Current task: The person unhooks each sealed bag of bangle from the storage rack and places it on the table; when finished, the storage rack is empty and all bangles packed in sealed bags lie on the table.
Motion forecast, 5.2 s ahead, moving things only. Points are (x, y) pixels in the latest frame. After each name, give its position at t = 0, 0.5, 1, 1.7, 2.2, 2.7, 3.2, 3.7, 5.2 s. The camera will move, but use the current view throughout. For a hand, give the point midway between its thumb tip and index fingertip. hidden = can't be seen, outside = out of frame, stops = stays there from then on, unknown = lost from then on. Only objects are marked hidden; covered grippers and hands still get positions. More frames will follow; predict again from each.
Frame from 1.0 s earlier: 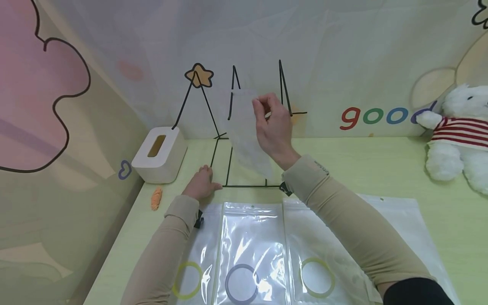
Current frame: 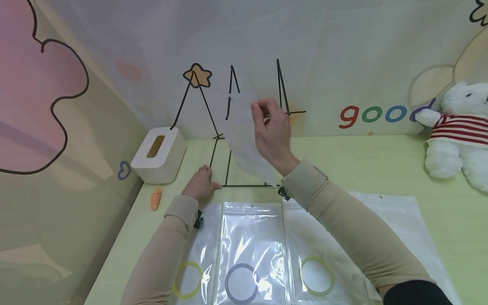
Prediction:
white translucent sealed bangle bag: (246, 138) (244, 141) (246, 143) (246, 145) (246, 147) (246, 149) (247, 151) (248, 154) (255, 162)
right hand: (255, 110) (255, 113) (256, 116) (256, 119) (256, 122) (257, 124) (257, 127) (257, 129) (274, 137)

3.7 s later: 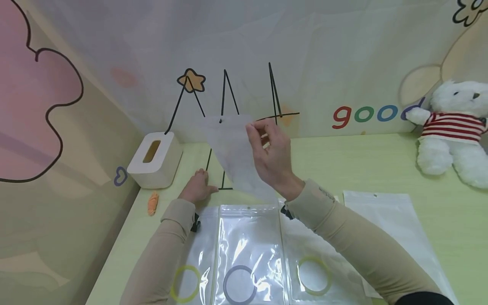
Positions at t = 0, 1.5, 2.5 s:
white translucent sealed bangle bag: (242, 156) (247, 163) (267, 165)
right hand: (250, 131) (266, 138) (291, 138)

